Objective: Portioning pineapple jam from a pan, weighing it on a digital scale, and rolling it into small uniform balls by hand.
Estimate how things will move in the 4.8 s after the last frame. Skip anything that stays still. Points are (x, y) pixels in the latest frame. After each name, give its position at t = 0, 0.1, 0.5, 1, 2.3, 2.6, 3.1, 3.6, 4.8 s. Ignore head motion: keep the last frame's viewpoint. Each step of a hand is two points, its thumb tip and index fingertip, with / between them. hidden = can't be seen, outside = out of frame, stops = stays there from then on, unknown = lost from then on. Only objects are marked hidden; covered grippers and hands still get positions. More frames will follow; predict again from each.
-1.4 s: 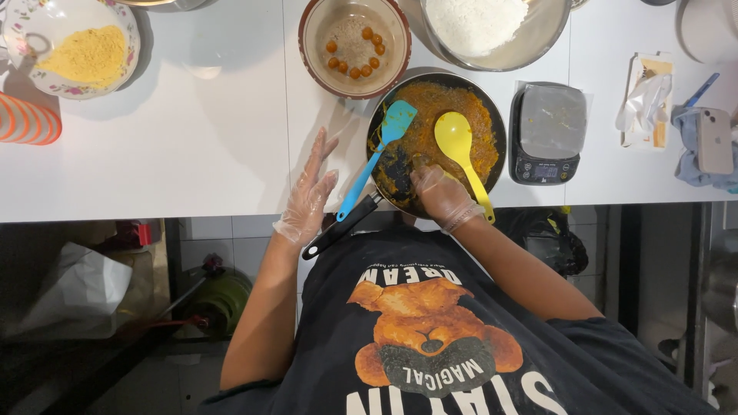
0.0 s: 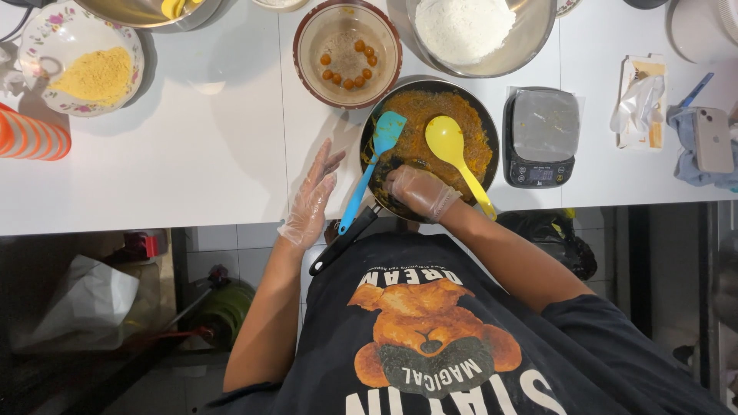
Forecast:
small portion of orange pineapple jam: hidden hidden (403, 177) hidden hidden (441, 175) (557, 122) stops
left hand: (330, 175)/(329, 140) (332, 175)/(331, 140) (350, 173)/(360, 148) (338, 170)/(348, 152) (424, 178)/(426, 168) (428, 176)/(429, 166) (405, 177)/(403, 174) (400, 177)/(407, 164) (579, 164)/(579, 127)
right hand: (388, 190)/(388, 190) (387, 185)/(386, 185) (406, 184)/(402, 171) (386, 193)/(384, 186) (428, 179)/(425, 173) (448, 177)/(450, 166) (567, 125)/(558, 115) (640, 117)/(645, 105) (547, 126)/(548, 121)

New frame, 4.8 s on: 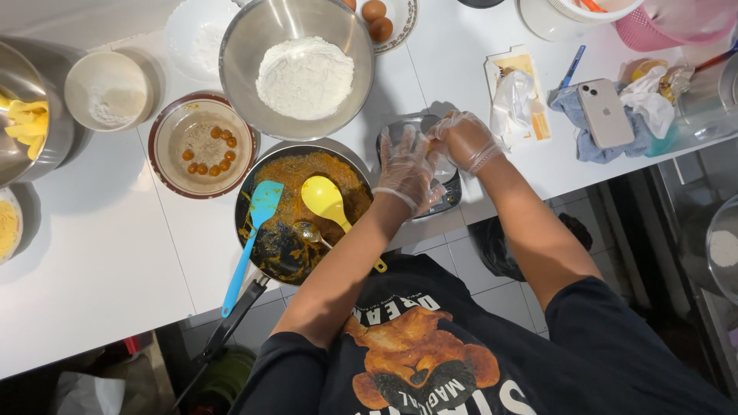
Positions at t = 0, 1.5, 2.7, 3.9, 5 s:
left hand: (442, 189)/(437, 149) (272, 204)/(274, 173) (172, 268)/(163, 250) (202, 248)/(196, 226) (216, 244)/(222, 222)
right hand: (430, 145)/(430, 139) (340, 206)/(342, 208) (322, 244)/(320, 238) (320, 237)/(329, 238) (426, 143)/(425, 132)

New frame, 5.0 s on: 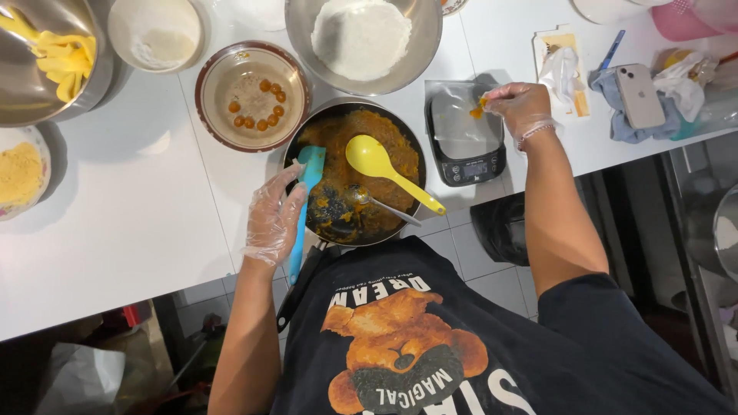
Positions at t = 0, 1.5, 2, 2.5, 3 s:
small portion of orange pineapple jam: (479, 110) (471, 116) (488, 91) (528, 97) (446, 156)
left hand: (301, 187)/(300, 167) (488, 164)/(472, 129) (484, 156)/(464, 129) (475, 141)/(459, 139) (426, 107)/(468, 100)
right hand: (486, 108)/(487, 97) (474, 120)/(472, 105) (493, 94)/(492, 87) (546, 87)/(545, 87) (462, 154)/(456, 144)

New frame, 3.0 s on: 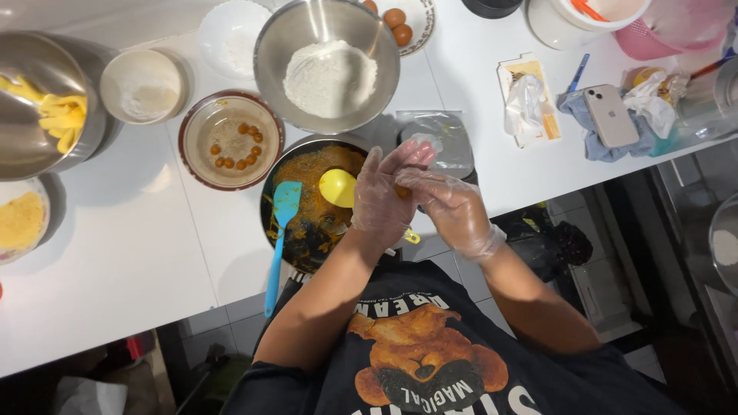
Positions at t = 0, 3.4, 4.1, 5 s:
left hand: (374, 148)/(413, 139) (288, 209)/(307, 201) (262, 221)/(311, 196) (264, 238)/(258, 203)
right hand: (407, 191)/(401, 182) (277, 258)/(261, 208) (255, 255)/(232, 219) (246, 221)/(244, 228)

